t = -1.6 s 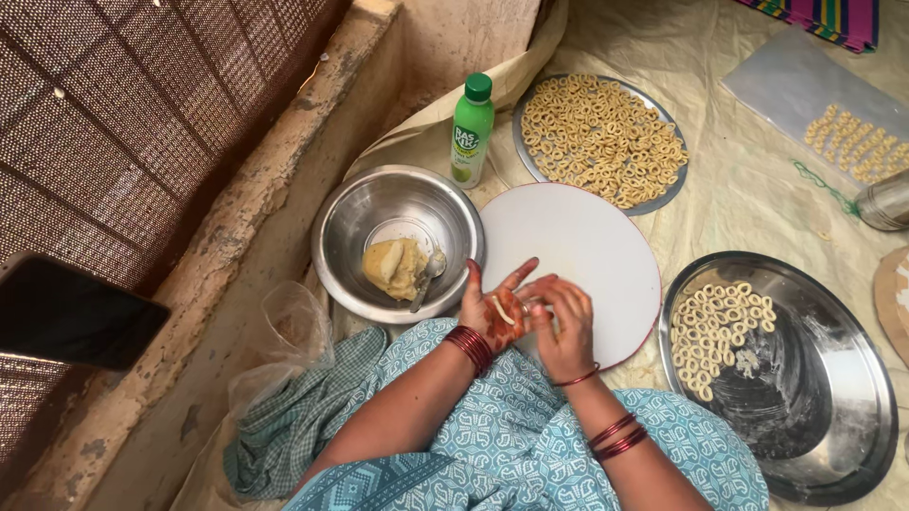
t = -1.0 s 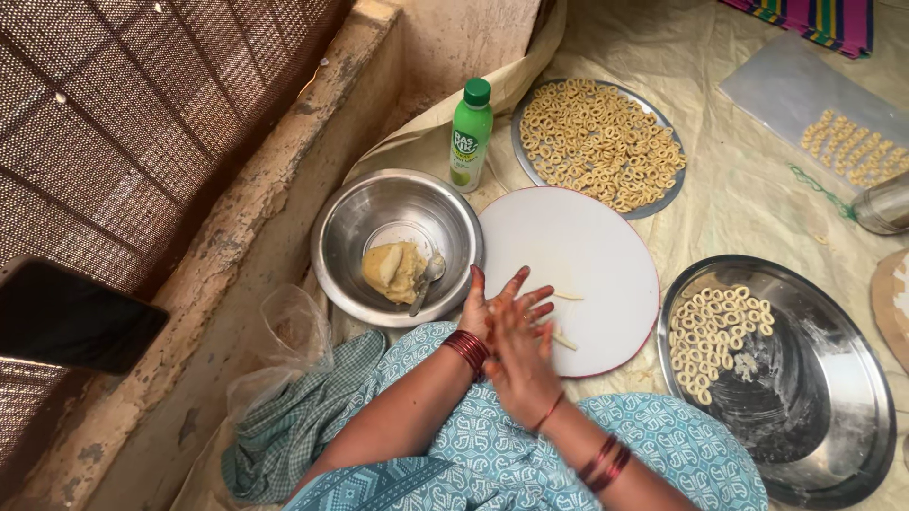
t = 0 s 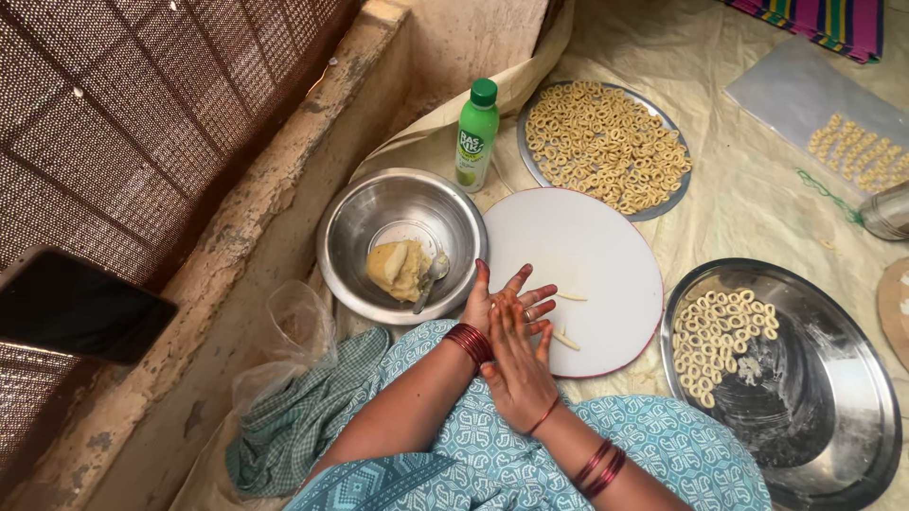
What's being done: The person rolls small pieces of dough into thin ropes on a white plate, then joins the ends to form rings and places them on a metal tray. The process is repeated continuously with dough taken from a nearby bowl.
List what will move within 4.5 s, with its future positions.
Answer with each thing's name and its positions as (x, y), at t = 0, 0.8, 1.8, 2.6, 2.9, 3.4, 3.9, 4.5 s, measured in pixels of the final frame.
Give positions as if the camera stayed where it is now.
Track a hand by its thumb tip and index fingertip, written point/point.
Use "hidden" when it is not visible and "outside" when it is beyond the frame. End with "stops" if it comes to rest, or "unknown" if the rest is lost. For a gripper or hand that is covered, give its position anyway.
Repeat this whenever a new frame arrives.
small dough piece (rope/ring): hidden (510, 315) (503, 309) (518, 304) (523, 302) (529, 310) (545, 321) (550, 298)
left hand: (474, 260)/(530, 269) (468, 257)/(540, 262) (458, 259)/(527, 260) (478, 259)/(547, 272) (477, 260)/(546, 274) (488, 262)/(552, 290) (547, 303)/(560, 303) (531, 292)/(540, 283)
right hand: (486, 362)/(502, 310) (544, 325)/(543, 286) (495, 356)/(517, 304) (490, 358)/(514, 303) (508, 337)/(531, 293) (522, 330)/(545, 294) (560, 313)/(560, 304) (568, 308)/(567, 304)

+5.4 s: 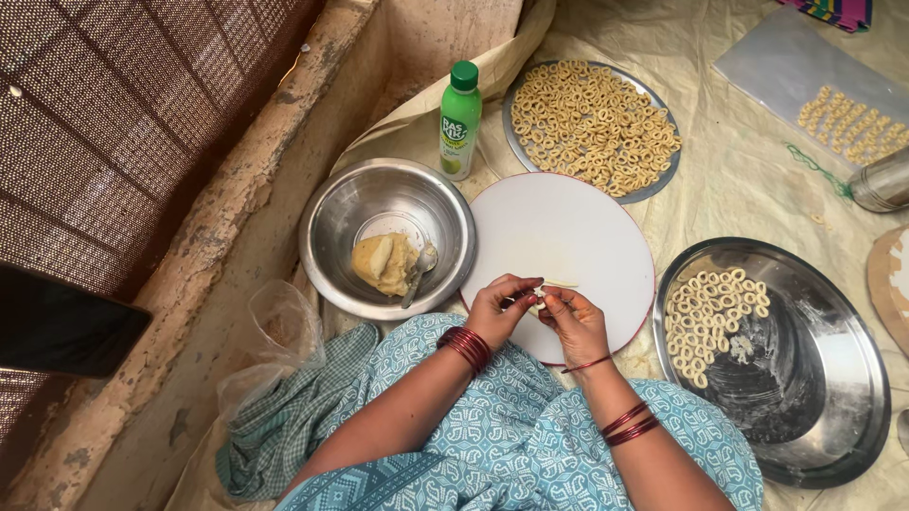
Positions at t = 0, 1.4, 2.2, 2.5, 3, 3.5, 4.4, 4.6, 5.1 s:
small dough piece (rope/ring): (540, 297) (541, 295) (538, 297) (540, 301) (593, 306) hidden hidden hidden hidden
small dough piece (rope/ring): (561, 285) (561, 285) (561, 285) (561, 285) (561, 285) (561, 285) (529, 283) stops
left hand: (535, 300)/(542, 282) (532, 297)/(536, 294) (524, 286)/(534, 299) (532, 295)/(536, 300) (514, 275)/(531, 292) (507, 273)/(527, 290) (509, 274)/(524, 280) (515, 274)/(525, 281) (504, 266)/(521, 271)
right hand: (551, 299)/(545, 293) (543, 305)/(553, 280) (546, 301)/(542, 287) (548, 301)/(545, 289) (595, 304)/(596, 297) (563, 300)/(569, 275) (537, 292)/(537, 282) (526, 301)/(529, 288) (534, 294)/(531, 282)

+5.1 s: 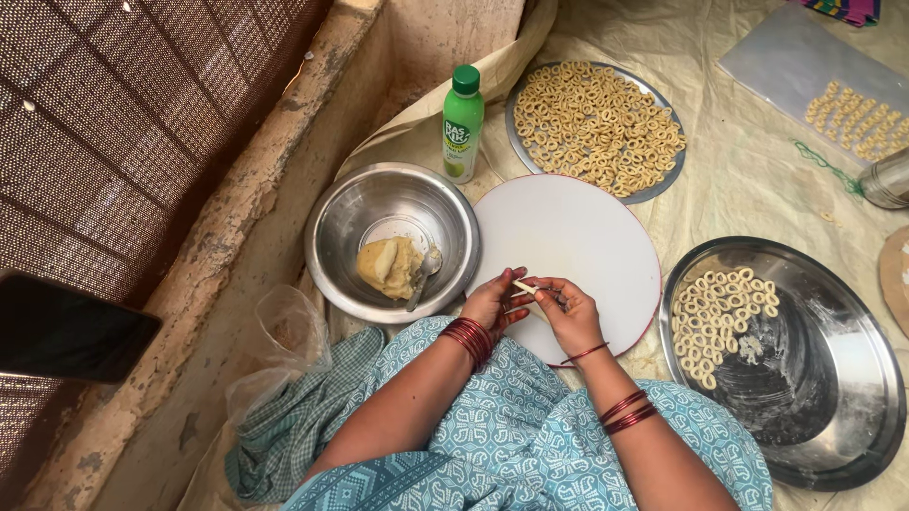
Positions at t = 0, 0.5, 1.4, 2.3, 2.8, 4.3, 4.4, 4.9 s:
small dough piece (rope/ring): (525, 287) (526, 291) (499, 308) (534, 310) (553, 311) (539, 296) stops
left hand: (507, 268)/(525, 272) (490, 259)/(529, 278) (465, 256)/(531, 264) (483, 272)/(547, 294) (486, 262)/(553, 288) (534, 297)/(534, 291) (534, 297)/(534, 291) (536, 297)/(542, 301)
right hand: (538, 295)/(535, 284) (537, 295)/(533, 286) (512, 312)/(514, 304) (510, 299)/(515, 262) (557, 284)/(544, 290) (551, 289)/(543, 285) (544, 297)/(543, 281) (545, 294)/(551, 275)

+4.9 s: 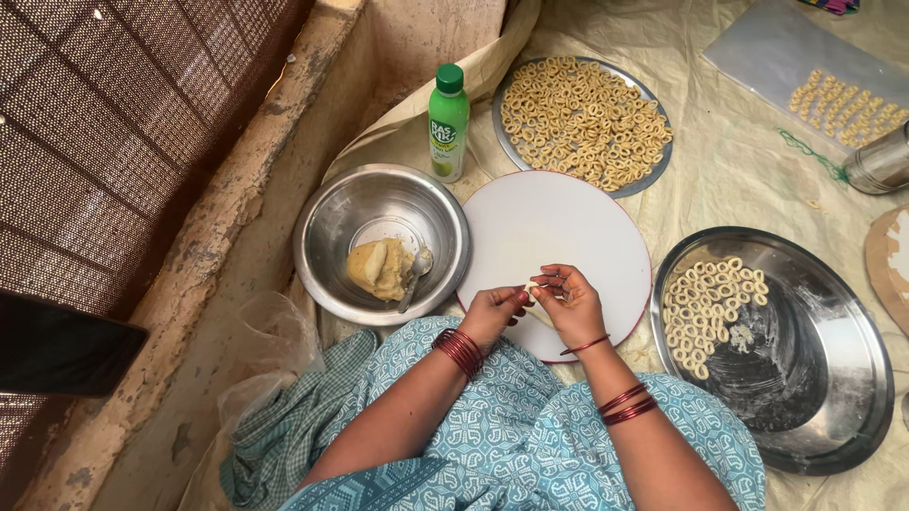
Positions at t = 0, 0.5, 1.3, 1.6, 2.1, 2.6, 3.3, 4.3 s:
left hand: (527, 294)/(534, 297) (513, 281)/(527, 294) (523, 289)/(524, 284) (522, 289)/(524, 287) (521, 289)/(525, 284) (521, 290)/(526, 281) (519, 286)/(522, 279) (518, 285)/(526, 285)

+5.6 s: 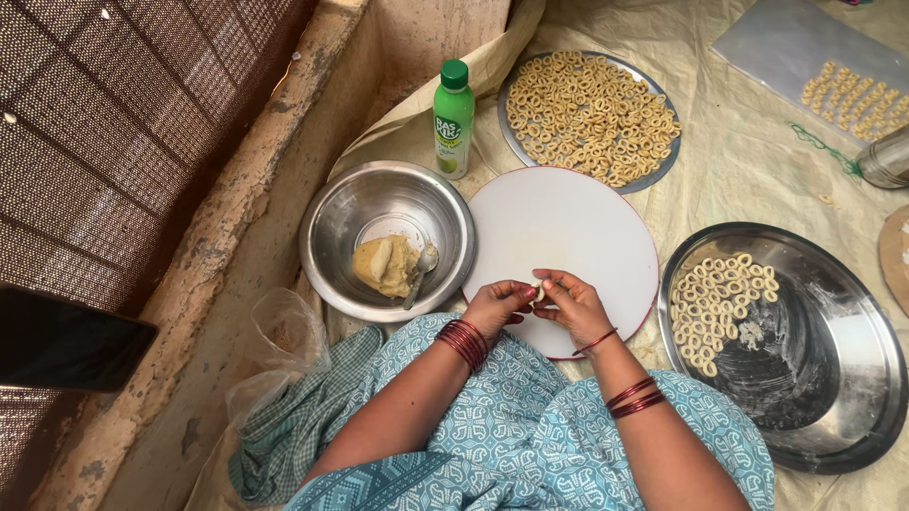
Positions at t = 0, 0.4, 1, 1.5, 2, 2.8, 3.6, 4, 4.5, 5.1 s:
small dough piece (rope/ring): (538, 292) (539, 287) (536, 285) (617, 294) (613, 293) stops
longer dough rope: (546, 313) (546, 313) (546, 313) (546, 313) (546, 313) (546, 313) (552, 303) (552, 292) (551, 290) (508, 319)
left hand: (532, 290)/(533, 295) (531, 292)/(532, 288) (525, 281)/(530, 287) (502, 268)/(522, 280) (500, 269)/(520, 279) (503, 271)/(521, 280) (527, 291)/(534, 289) (531, 296)/(533, 297) (499, 261)/(525, 270) (525, 284)/(555, 286)
right hand: (546, 285)/(535, 278) (547, 287)/(541, 279) (545, 288)/(537, 280) (613, 292)/(617, 289) (601, 297)/(601, 292) (593, 316)/(595, 313) (556, 288)/(545, 290) (556, 294)/(553, 283) (576, 266)/(549, 270) (562, 272)/(552, 252)

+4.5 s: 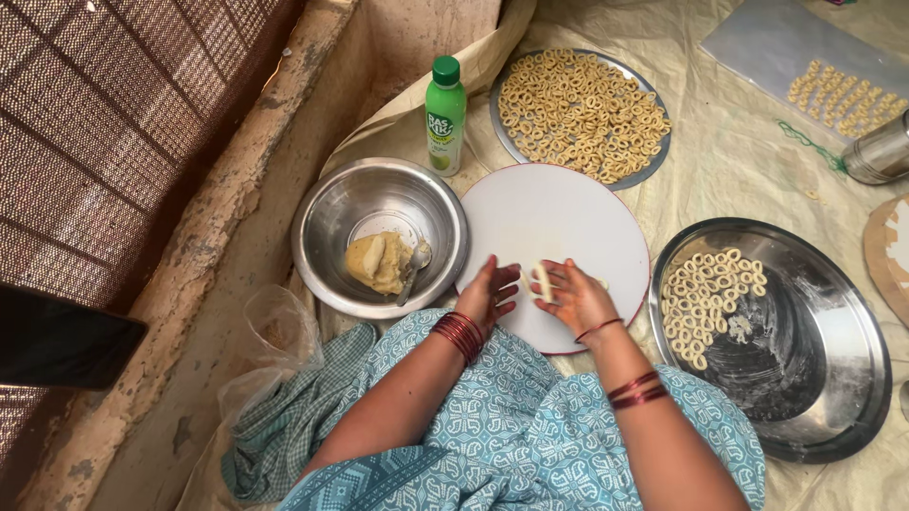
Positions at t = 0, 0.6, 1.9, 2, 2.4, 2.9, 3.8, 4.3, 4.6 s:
longer dough rope: (544, 282) (504, 312) hidden hidden hidden hidden (533, 317) (531, 316) hidden
left hand: (492, 256)/(518, 265) (518, 278)/(548, 280) (469, 259)/(541, 263) (468, 261)/(520, 262) (469, 262)/(538, 264) (471, 265)/(539, 267) (477, 262)/(542, 269) (474, 264)/(545, 273) (471, 263)/(526, 267)
right hand: (569, 260)/(542, 265) (555, 266)/(545, 246) (516, 276)/(535, 231) (467, 318)/(476, 272) (510, 279)/(521, 245) (506, 280)/(519, 240) (533, 262)/(554, 231) (533, 264)/(553, 226) (472, 309)/(474, 259)

